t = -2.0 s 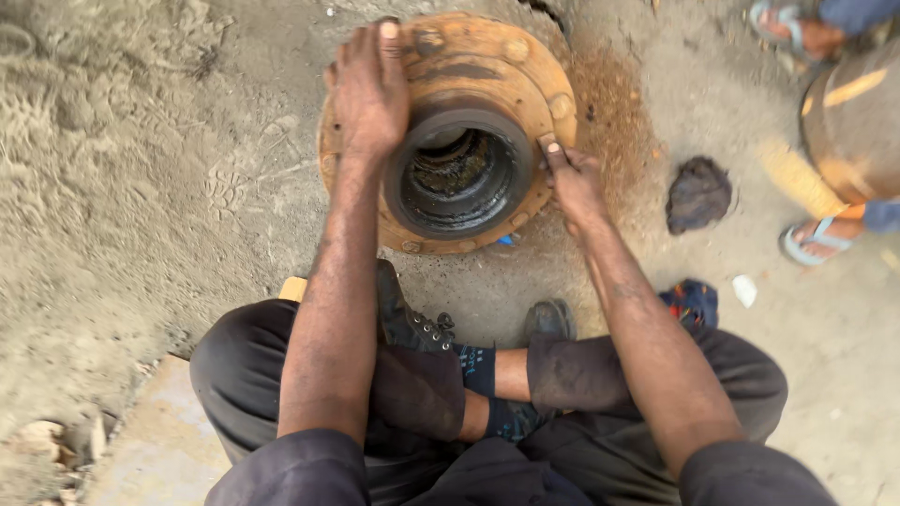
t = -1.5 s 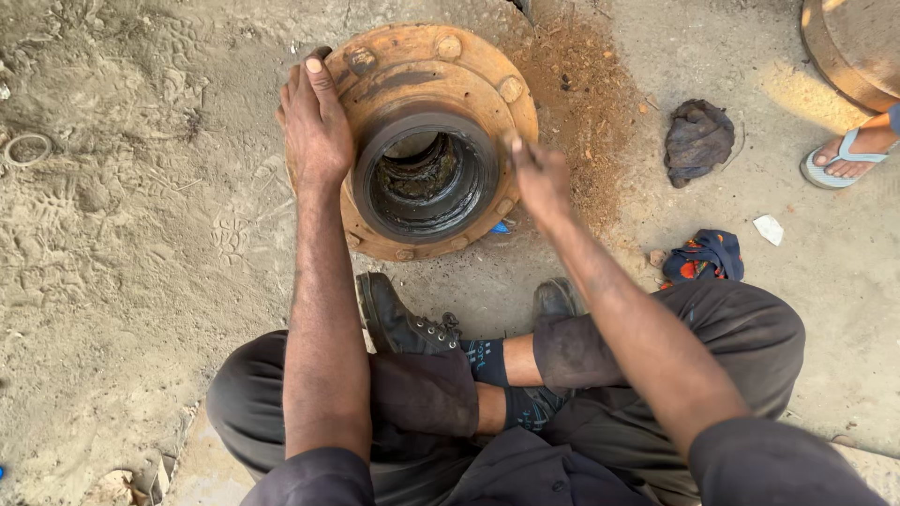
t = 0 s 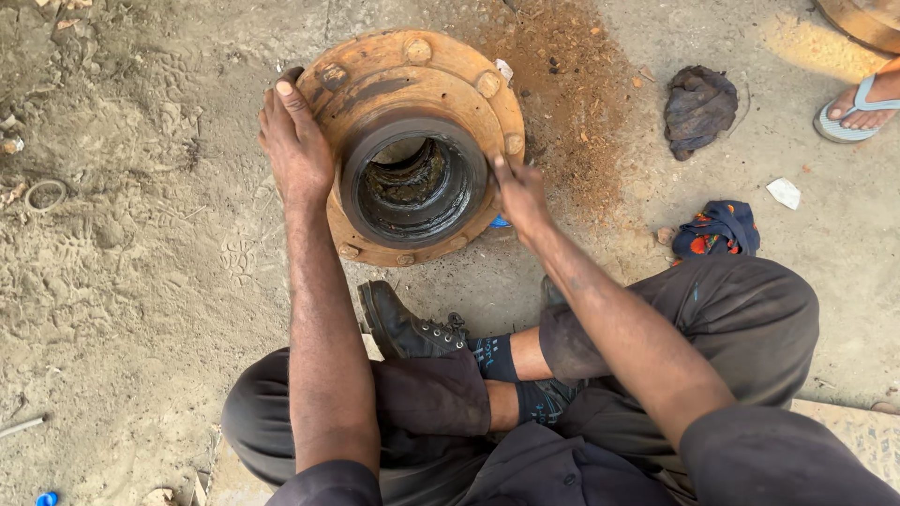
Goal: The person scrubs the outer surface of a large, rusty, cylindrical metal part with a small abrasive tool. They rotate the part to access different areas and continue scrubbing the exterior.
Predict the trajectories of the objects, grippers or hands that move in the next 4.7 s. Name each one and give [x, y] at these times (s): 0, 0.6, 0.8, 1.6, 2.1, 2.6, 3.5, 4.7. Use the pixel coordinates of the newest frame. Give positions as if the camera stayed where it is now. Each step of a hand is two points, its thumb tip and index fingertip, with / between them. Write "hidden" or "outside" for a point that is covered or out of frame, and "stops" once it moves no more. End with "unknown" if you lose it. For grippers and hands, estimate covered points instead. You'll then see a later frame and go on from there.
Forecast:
small abrasive stone: [496, 157] [496, 163] [492, 137] [491, 132] [492, 142] [492, 142] [478, 128] [475, 121]
right hand: [496, 159]/[489, 175] [496, 160]/[487, 184] [495, 146]/[486, 169] [496, 142]/[488, 154] [495, 149]/[486, 168] [496, 151]/[481, 161] [487, 142]/[477, 157] [484, 136]/[477, 153]

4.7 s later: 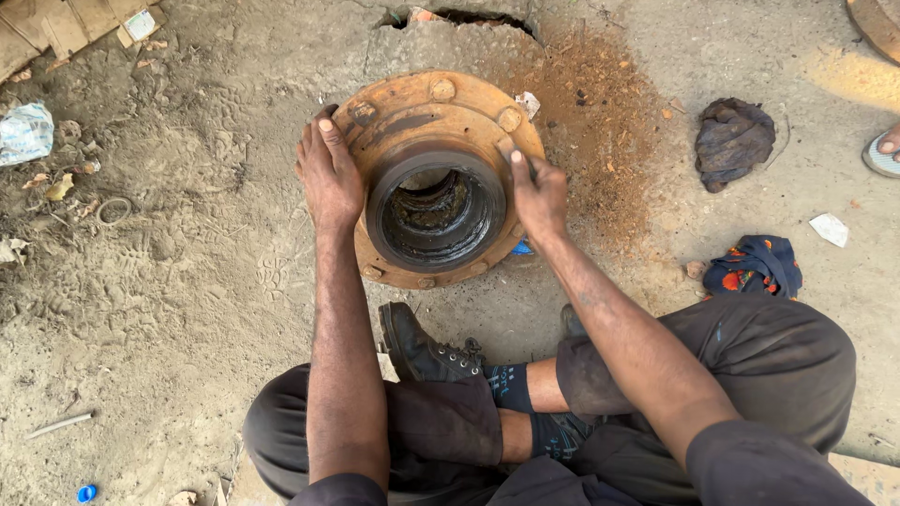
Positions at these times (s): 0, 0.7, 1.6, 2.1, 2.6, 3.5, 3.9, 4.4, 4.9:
small abrasive stone: [508, 148] [506, 166] [518, 201] [516, 191] [519, 185] [521, 196] [518, 191] [522, 180] [522, 190]
right hand: [516, 163]/[509, 178] [512, 175]/[504, 189] [525, 210]/[515, 231] [520, 205]/[510, 222] [523, 202]/[515, 227] [523, 204]/[516, 230] [523, 202]/[512, 222] [527, 196]/[515, 213] [527, 196]/[517, 220]

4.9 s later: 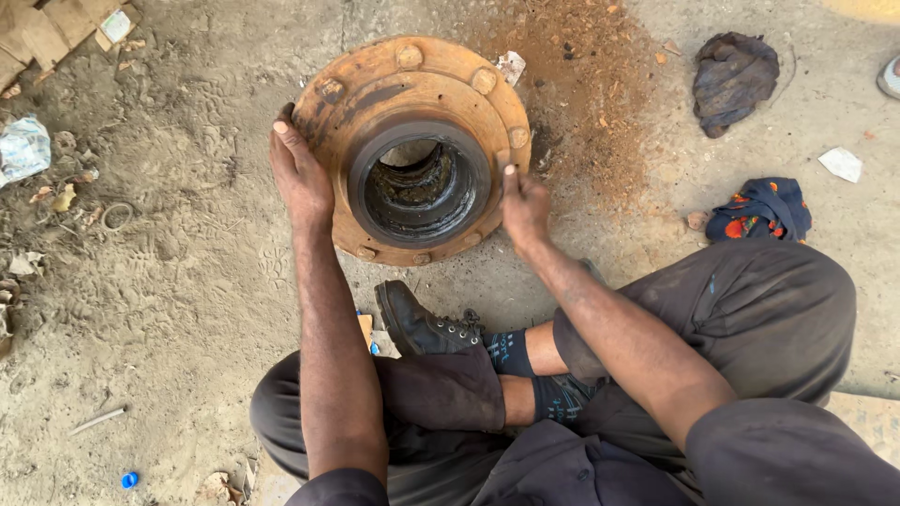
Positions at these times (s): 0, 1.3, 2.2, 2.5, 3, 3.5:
small abrasive stone: [503, 160] [502, 131] [493, 125] [483, 114] stops
right hand: [509, 166]/[502, 192] [507, 142]/[500, 164] [498, 137]/[492, 162] [493, 128]/[488, 154] stops

